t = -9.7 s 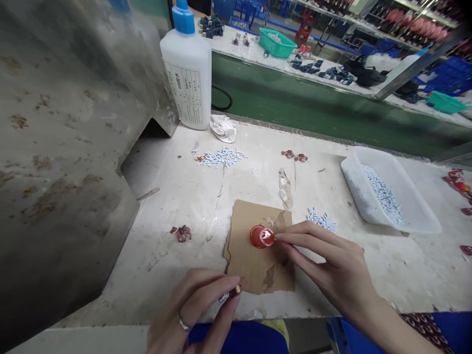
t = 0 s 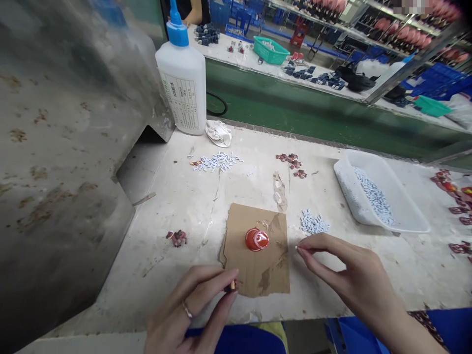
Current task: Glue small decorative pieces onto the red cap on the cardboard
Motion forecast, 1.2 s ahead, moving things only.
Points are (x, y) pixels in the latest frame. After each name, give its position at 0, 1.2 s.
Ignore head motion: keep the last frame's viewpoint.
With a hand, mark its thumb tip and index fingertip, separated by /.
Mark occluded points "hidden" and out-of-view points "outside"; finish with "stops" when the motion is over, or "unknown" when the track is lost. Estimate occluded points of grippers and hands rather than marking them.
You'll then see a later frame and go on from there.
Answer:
small dark red toy part: (232, 285) (252, 287)
tiny pale blue decorative piece: (296, 248) (262, 282)
left hand: (227, 287)/(239, 272) (251, 298)/(255, 284)
right hand: (301, 249)/(300, 253) (272, 284)/(268, 292)

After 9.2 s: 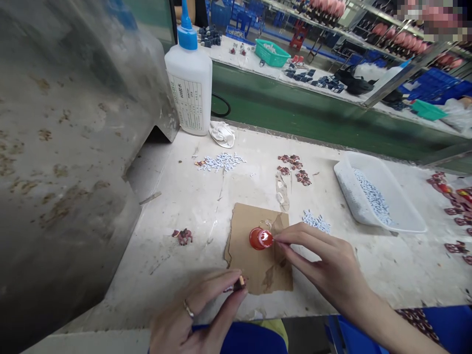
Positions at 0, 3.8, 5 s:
tiny pale blue decorative piece: hidden (277, 238) (267, 273)
right hand: (285, 243)/(278, 246) (286, 242)/(282, 241) (276, 275)/(268, 276)

